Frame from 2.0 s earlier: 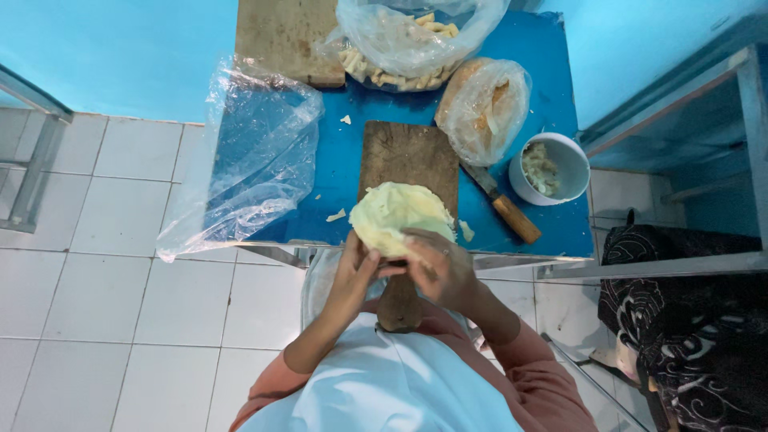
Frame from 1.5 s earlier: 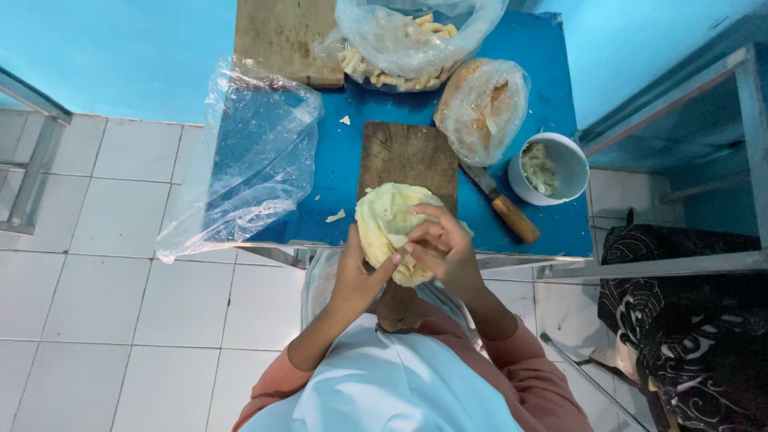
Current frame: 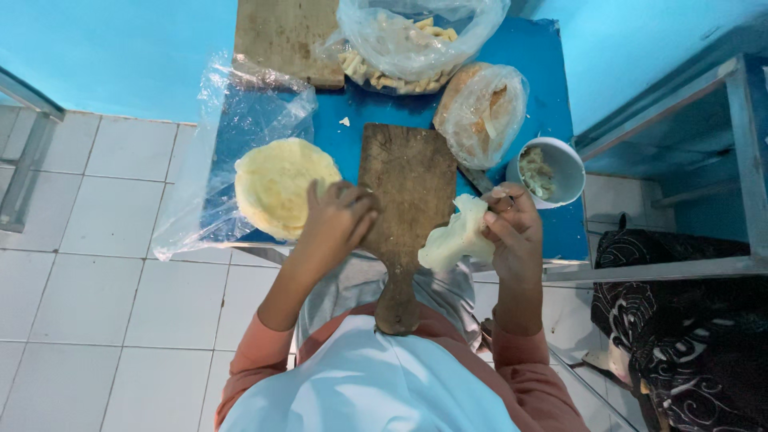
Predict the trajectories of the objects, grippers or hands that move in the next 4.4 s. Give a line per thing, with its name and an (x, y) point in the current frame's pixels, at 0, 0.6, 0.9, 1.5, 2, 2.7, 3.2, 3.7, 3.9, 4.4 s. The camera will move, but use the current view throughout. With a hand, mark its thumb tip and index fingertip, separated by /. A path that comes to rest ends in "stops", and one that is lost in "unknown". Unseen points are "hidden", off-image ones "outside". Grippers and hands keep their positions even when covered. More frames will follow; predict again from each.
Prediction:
thin round pastry wrapper: (457, 235) (421, 261) (421, 153) (407, 193) (410, 187) stops
thin round pastry wrapper: hidden hidden hidden hidden hidden (274, 159) (352, 220) (410, 161) (409, 188) (410, 217)
left hand: (370, 214)/(368, 198) (420, 234)/(424, 215) (395, 187)/(394, 179) (392, 217)/(386, 188) (323, 213)/(314, 208) (231, 147)/(239, 156) (315, 175)/(324, 185) (376, 185)/(376, 180) (368, 216)/(372, 211) (367, 202)/(369, 193)
right hand: (489, 217)/(499, 192) (454, 226)/(458, 199) (450, 191)/(453, 183) (410, 220)/(424, 170) (414, 227)/(419, 193) (332, 256)/(326, 227) (394, 230)/(398, 166) (445, 194)/(445, 183) (436, 223)/(429, 212) (444, 220)/(459, 196)

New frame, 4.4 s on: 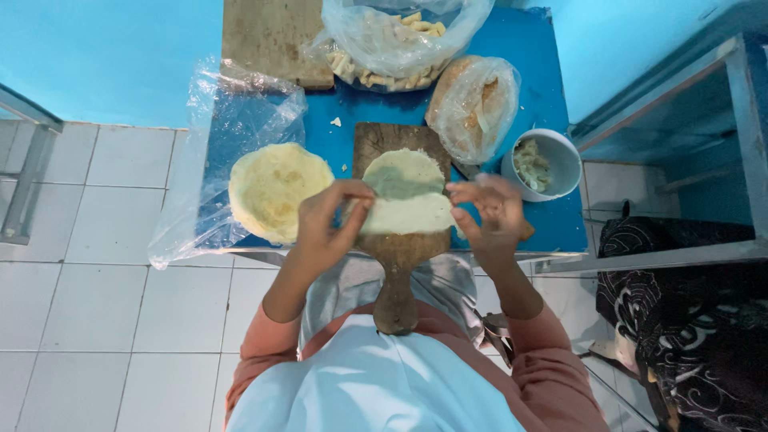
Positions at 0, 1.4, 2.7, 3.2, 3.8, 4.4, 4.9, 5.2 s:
thin round pastry wrapper: hidden (482, 232) (410, 179) (405, 204) (409, 201) (411, 183) (405, 178) (405, 178)
left hand: (364, 201)/(365, 192) (399, 263)/(398, 229) (391, 214)/(394, 195) (362, 224)/(377, 209) (383, 182)/(378, 163) (384, 166)/(383, 141) (365, 209)/(360, 183) (323, 208)/(315, 204)
right hand: (443, 215)/(457, 191) (507, 241)/(533, 204) (444, 203)/(445, 196) (446, 224)/(441, 211) (442, 178)/(446, 151) (439, 162)/(448, 127) (420, 223)/(426, 188) (395, 232)/(393, 206)

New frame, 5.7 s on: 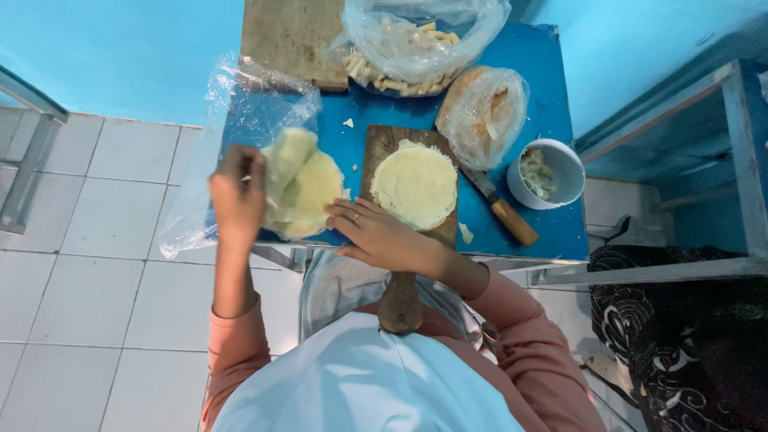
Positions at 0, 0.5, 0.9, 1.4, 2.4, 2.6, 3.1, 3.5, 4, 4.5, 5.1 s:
thin round pastry wrapper: (286, 164) (178, 130) (412, 203) (419, 198) (405, 242) (421, 231) (355, 208) (285, 185) (423, 180) (435, 180) (426, 186)
thin round pastry wrapper: hidden hidden hidden hidden hidden hidden (431, 210) (499, 236) (525, 252) (511, 249) (504, 248)
left hand: (259, 158)/(260, 161) (177, 136)/(183, 144) (387, 209)/(383, 208) (384, 200)/(385, 203) (389, 214)/(391, 206) (406, 238)/(402, 223) (334, 196)/(336, 188) (268, 176)/(271, 165) (419, 211)/(415, 190) (415, 224)/(413, 209) (399, 174)/(398, 155)
right hand: (339, 257)/(331, 226) (340, 242)/(332, 210) (386, 242)/(418, 190) (435, 210)/(456, 180) (422, 244)/(439, 203) (413, 244)/(440, 194) (464, 209)/(487, 183) (520, 212)/(555, 197) (551, 229)/(588, 219) (538, 231)/(573, 219) (532, 228)/(563, 216)

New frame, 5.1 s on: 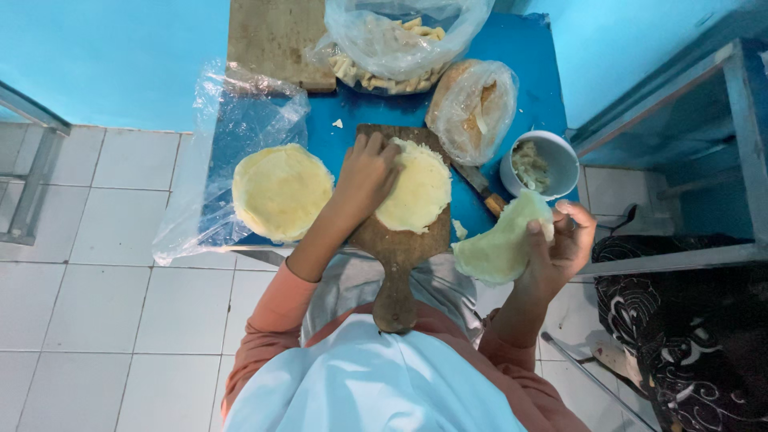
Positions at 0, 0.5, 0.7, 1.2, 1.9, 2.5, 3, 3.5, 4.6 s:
thin round pastry wrapper: (504, 242) (502, 244) (496, 244) (455, 248) (426, 246) (440, 218) (442, 213) (493, 235) (419, 151)
thin round pastry wrapper: hidden hidden hidden hidden hidden (376, 212) (340, 194) (315, 156) (318, 172)
left hand: (397, 171)/(395, 153) (416, 186)/(416, 151) (430, 216)/(434, 175) (460, 251)/(449, 231) (417, 238)/(417, 237) (330, 197)/(344, 198) (283, 196)/(297, 177) (314, 163)/(304, 158) (382, 185)/(383, 179)
right hand: (532, 221)/(563, 208) (522, 223)/(555, 209) (514, 225)/(546, 209) (482, 236)/(510, 207) (427, 255)/(454, 209) (475, 230)/(497, 206) (501, 220)/(519, 205) (511, 223)/(536, 198) (454, 196)/(459, 188)

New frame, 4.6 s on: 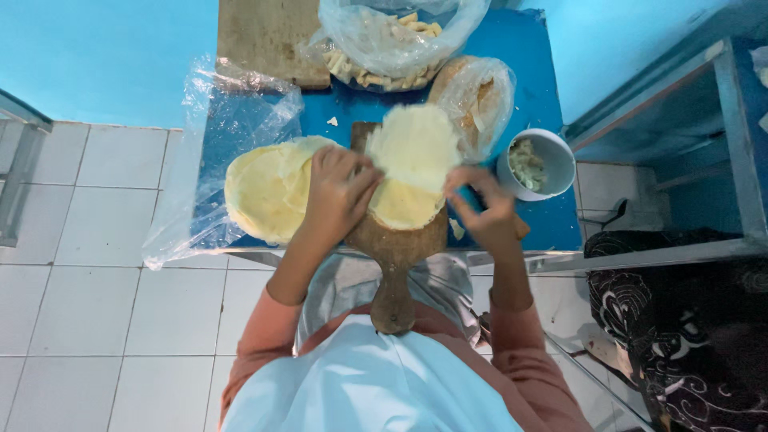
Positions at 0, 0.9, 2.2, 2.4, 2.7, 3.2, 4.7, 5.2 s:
thin round pastry wrapper: (414, 148) (424, 204) (403, 177) (405, 178) (405, 180) (405, 179) hidden hidden
thin round pastry wrapper: (305, 169) (305, 169) (305, 169) (305, 169) (305, 169) (318, 170) (417, 186) (407, 176)
left hand: (376, 182)/(377, 176) (382, 169)/(380, 163) (388, 205)/(387, 194) (382, 215)/(388, 200) (382, 218)/(387, 209) (321, 169)/(300, 150) (401, 159)/(398, 149) (380, 161)/(376, 124)
right hand: (448, 193)/(454, 186) (470, 167)/(481, 150) (424, 204)/(424, 186) (414, 218)/(412, 193) (416, 224)/(412, 197) (428, 219)/(433, 195) (440, 181)/(458, 138) (436, 167)/(450, 128)

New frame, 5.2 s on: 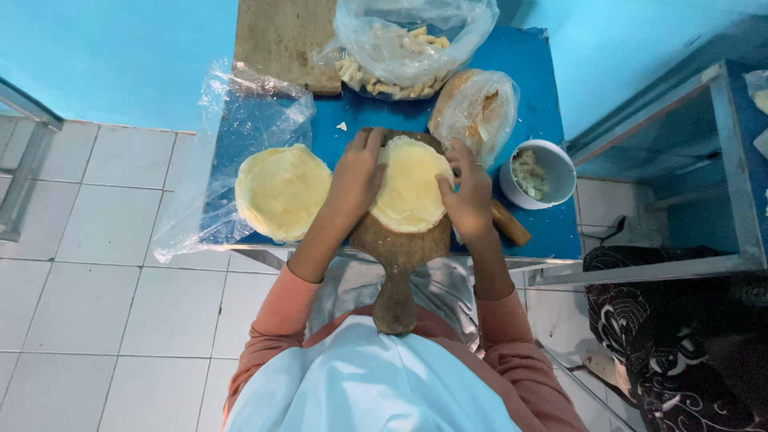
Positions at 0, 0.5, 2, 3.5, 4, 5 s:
thin round pastry wrapper: hidden hidden (268, 174) (444, 215) (429, 222) (408, 182)
left hand: (383, 169)/(382, 133) (392, 197)/(389, 174) (233, 165)/(240, 167) (316, 168)/(299, 149) (415, 214)/(417, 200) (383, 198)/(385, 192)
right hand: (439, 177)/(453, 139) (418, 205)/(417, 179) (414, 226)/(416, 207) (473, 188)/(484, 160) (457, 188)/(474, 156) (448, 201)/(450, 195)

